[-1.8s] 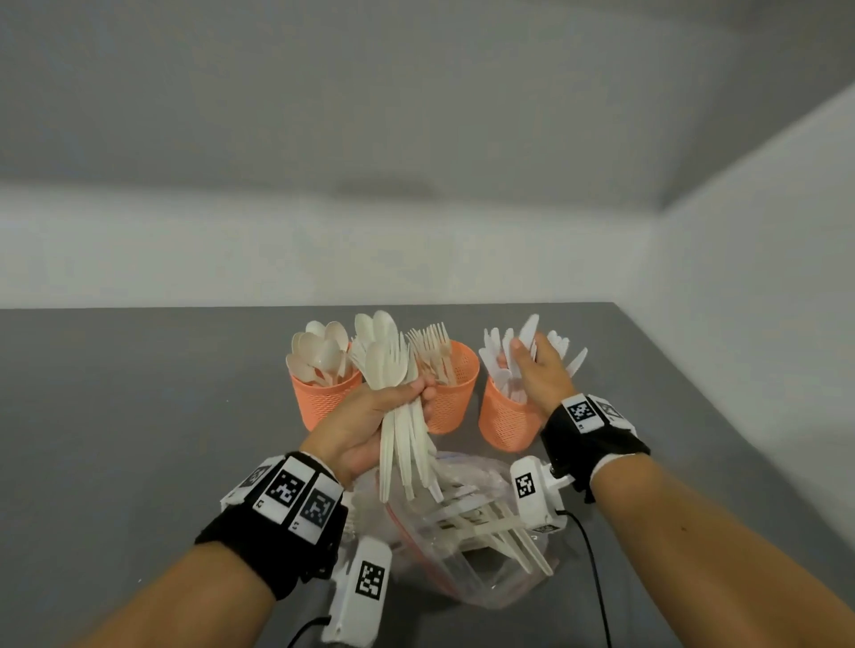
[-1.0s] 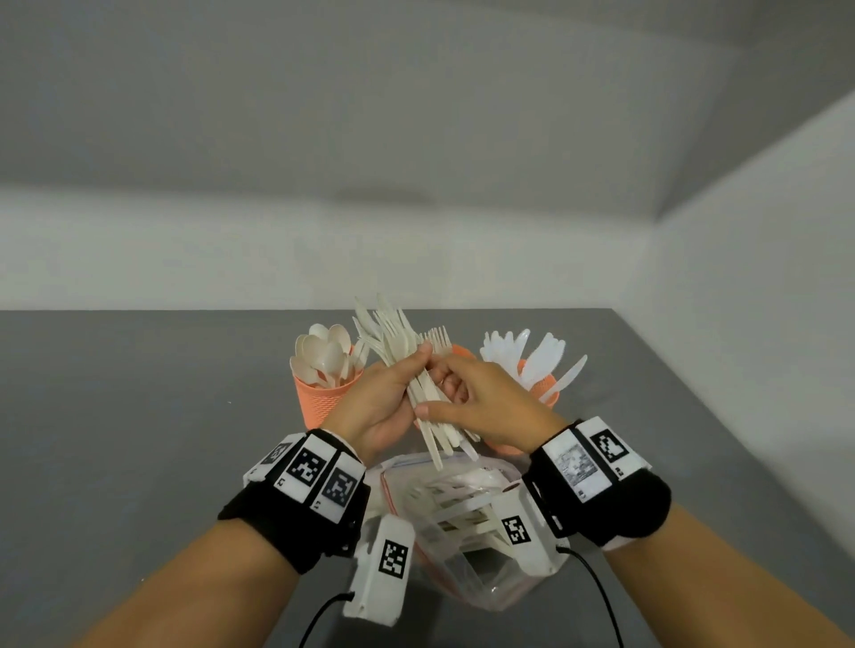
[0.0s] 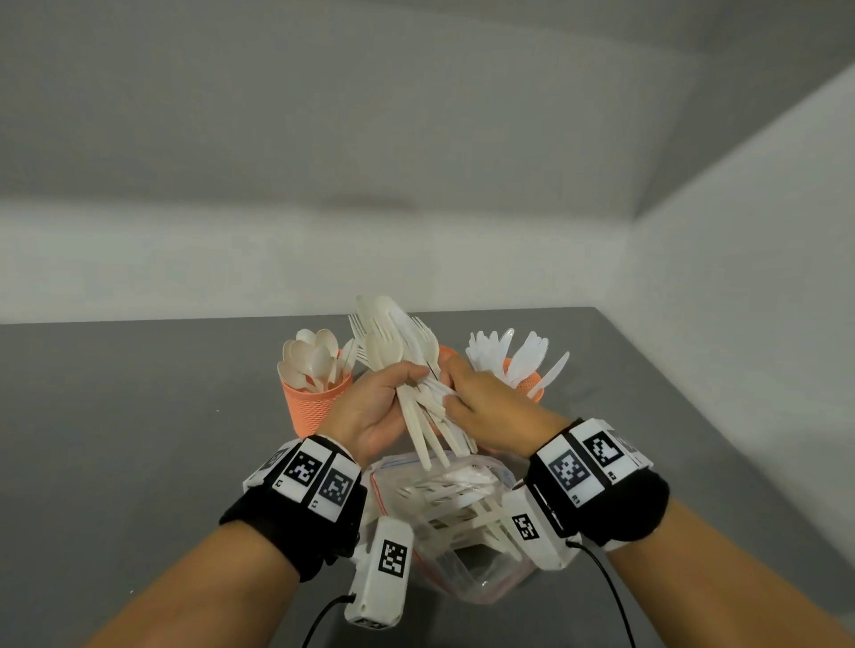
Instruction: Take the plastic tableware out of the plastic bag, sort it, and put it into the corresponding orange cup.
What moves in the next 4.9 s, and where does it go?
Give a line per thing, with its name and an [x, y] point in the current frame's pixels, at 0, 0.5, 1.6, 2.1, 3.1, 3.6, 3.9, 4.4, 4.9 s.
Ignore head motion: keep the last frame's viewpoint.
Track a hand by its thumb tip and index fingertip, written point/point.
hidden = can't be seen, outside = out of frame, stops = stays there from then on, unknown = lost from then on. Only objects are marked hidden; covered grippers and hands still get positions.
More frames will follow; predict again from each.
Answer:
small bunch of mixed plastic cutlery: [407, 371] [419, 381] [420, 370] [417, 359] [422, 373] [414, 366] [422, 373] [412, 410] [366, 364]
white plastic knife: hidden [453, 330] [530, 340] hidden hidden hidden hidden hidden hidden
few cream plastic forks: hidden hidden hidden hidden [489, 346] [445, 374] [458, 364] [459, 362] [487, 265]
left hand: [431, 369]/[443, 353] [447, 374]/[453, 359] [449, 354]/[457, 363] [439, 349]/[453, 337] [445, 352]/[458, 358] [416, 336]/[454, 345] [430, 351]/[460, 350] [433, 362]/[454, 367] [380, 329]/[388, 337]
right hand: [443, 389]/[433, 374] [461, 355]/[462, 357] [514, 335]/[518, 335] [430, 324]/[431, 331] [473, 301]/[462, 317] [421, 397]/[430, 373] [443, 374]/[445, 383] [437, 358]/[418, 369] [464, 267]/[456, 276]

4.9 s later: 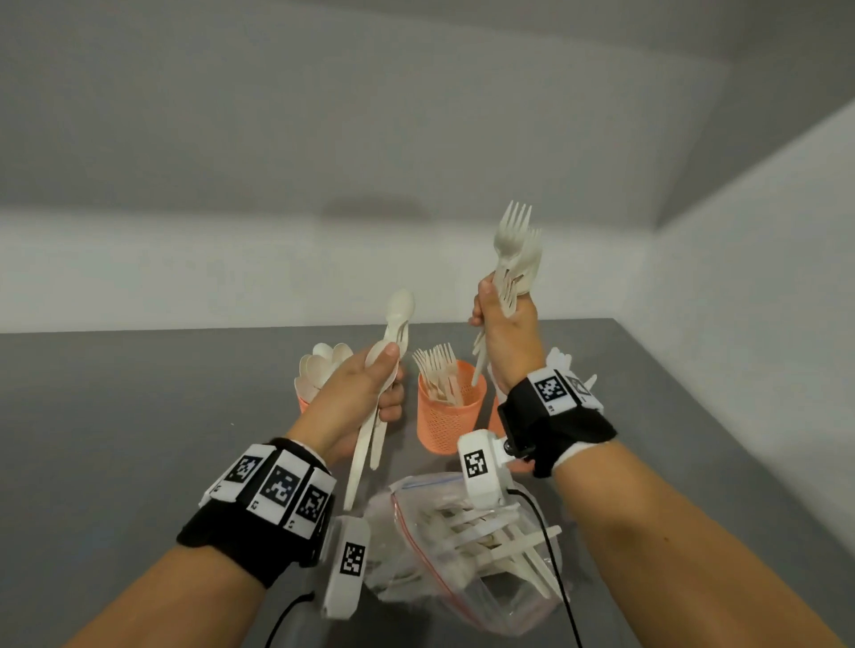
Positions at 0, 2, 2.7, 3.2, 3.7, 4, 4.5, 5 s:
clear zip bag of cutlery: [465, 550] [465, 550] [465, 550] [467, 558] [451, 536] [421, 532] [405, 536] [399, 527]
few cream plastic forks: [508, 278] [445, 374] [445, 374] hidden hidden hidden hidden hidden

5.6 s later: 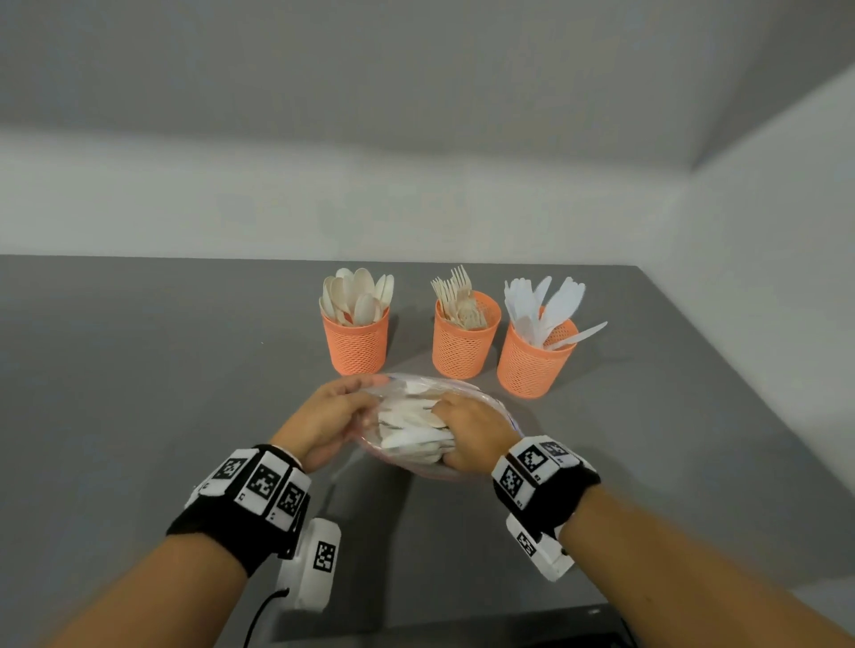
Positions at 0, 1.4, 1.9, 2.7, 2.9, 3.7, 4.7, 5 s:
clear zip bag of cutlery: [421, 428] [455, 442] [438, 432] [470, 437] stops
large bunch of mixed plastic cutlery: [414, 425] [562, 316] [537, 327] [518, 338] [496, 342] [480, 334] [466, 339] [462, 337]
few white plastic knives: hidden hidden hidden hidden hidden hidden [511, 338] [538, 326]
left hand: [378, 406]/[395, 386] [470, 467]/[450, 397] [502, 457]/[477, 398] [462, 352]/[476, 330] [465, 369]/[485, 345] [459, 314]/[474, 332] [495, 353]/[506, 341] [485, 338]/[499, 348]
right hand: [436, 449]/[431, 415] [531, 300]/[535, 302] [499, 313]/[506, 303] [482, 322]/[482, 319] [461, 318]/[462, 305] [461, 324]/[455, 311] [492, 296]/[457, 310] [503, 309]/[496, 318]

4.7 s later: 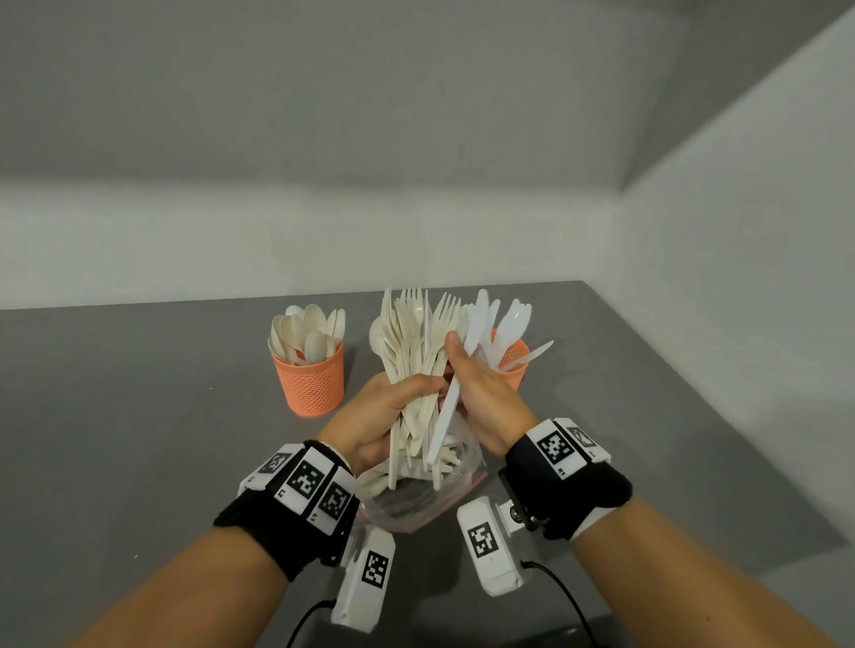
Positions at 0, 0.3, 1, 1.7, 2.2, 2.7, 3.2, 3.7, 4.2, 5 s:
large bunch of mixed plastic cutlery: [418, 371] [414, 371] [421, 368] [388, 354] [372, 349] [380, 349] [372, 336] [367, 322] [389, 343] [409, 329]
few white plastic knives: [461, 367] [486, 353] [497, 361] [437, 370] [419, 369] [437, 365] [447, 379] [447, 394] [550, 236] [509, 320]
left hand: [446, 384]/[458, 370] [436, 369]/[450, 378] [456, 372]/[465, 367] [429, 363]/[435, 350] [409, 381]/[426, 351] [415, 365]/[428, 348] [412, 336]/[423, 318] [410, 322]/[409, 314] [428, 356]/[430, 345] [432, 355]/[431, 338]
right hand: [439, 329]/[408, 343] [451, 340]/[445, 349] [454, 360]/[462, 352] [414, 397]/[421, 396] [403, 387]/[395, 390] [424, 377]/[409, 376] [425, 385]/[432, 407] [436, 404]/[414, 385] [533, 264]/[525, 270] [390, 316]/[427, 255]

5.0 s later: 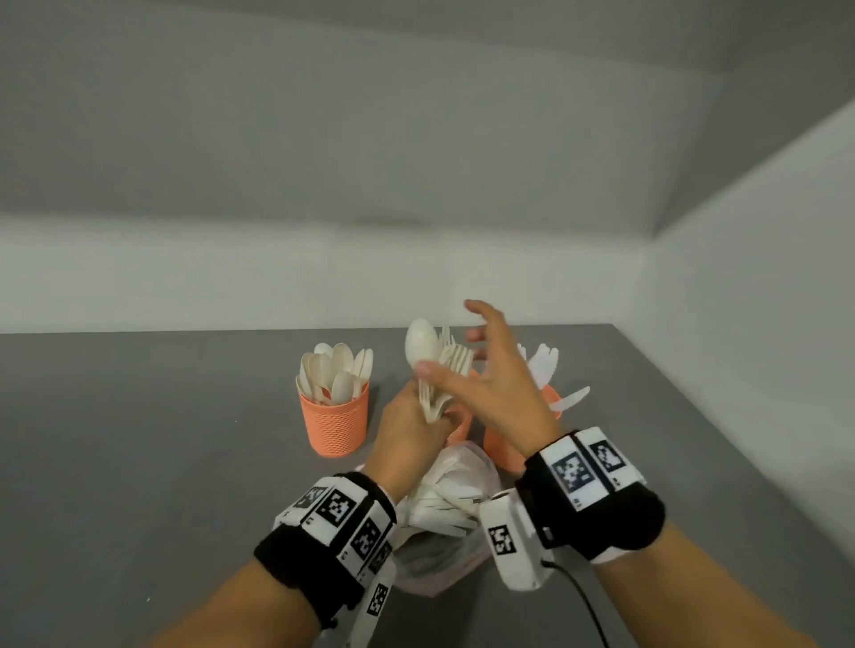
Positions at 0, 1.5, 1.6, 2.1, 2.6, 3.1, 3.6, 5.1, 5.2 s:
large bunch of mixed plastic cutlery: [437, 374] [410, 417] [396, 416] [407, 397] [433, 396] [430, 404] [441, 404] [335, 375] [334, 374]
cream plastic spoon: hidden [460, 383] [468, 376] [435, 374] [465, 373] [488, 388] [485, 388] hidden hidden
left hand: [460, 402]/[459, 384] [444, 425]/[458, 421] [431, 416]/[448, 420] [437, 414]/[455, 389] [458, 408]/[470, 394] [456, 409]/[469, 398] [443, 379]/[472, 383] [359, 360]/[369, 360] [364, 366]/[366, 360]
right hand: [421, 364]/[460, 302] [472, 355]/[468, 366] [483, 348]/[478, 360] [413, 380]/[419, 362] [433, 372]/[427, 361] [453, 363]/[431, 362] [452, 360]/[432, 358] [440, 330]/[442, 327] [429, 338]/[444, 332]

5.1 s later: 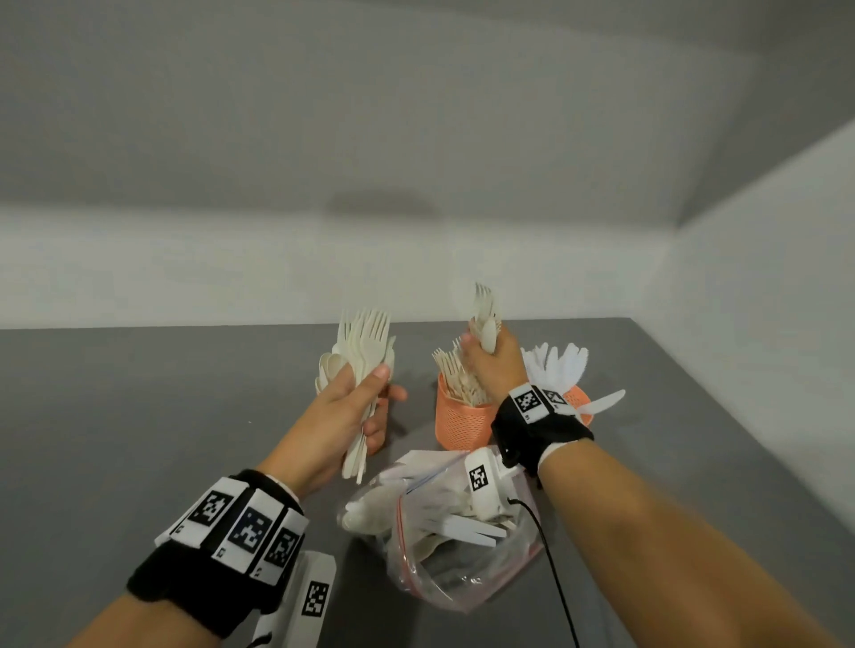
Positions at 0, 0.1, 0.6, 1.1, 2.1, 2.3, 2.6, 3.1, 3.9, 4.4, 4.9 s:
large bunch of mixed plastic cutlery: [361, 381] [360, 380] [402, 379] [453, 369] hidden hidden hidden hidden hidden hidden hidden
few cream plastic forks: [486, 327] [485, 340] [467, 372] hidden hidden hidden hidden hidden hidden hidden hidden
few cream plastic forks: hidden hidden hidden hidden [489, 350] [478, 358] [477, 364] [471, 368] stops
cream plastic spoon: hidden hidden hidden hidden [363, 385] [372, 386] [376, 393] [382, 405] [407, 389] hidden hidden
left hand: [387, 365]/[396, 364] [392, 371]/[393, 364] [432, 382]/[439, 365] [475, 415]/[467, 371] [378, 379]/[384, 364] [385, 378]/[395, 358] [377, 365]/[400, 366] [383, 372]/[401, 375] [426, 330]/[438, 329] unknown
right hand: [466, 329]/[466, 326] [454, 337]/[467, 331] [462, 313]/[482, 296] [424, 361]/[439, 386] [481, 338]/[495, 302] [490, 343]/[471, 338] [503, 337]/[482, 328] [507, 373]/[506, 384] [476, 375]/[451, 342] unknown

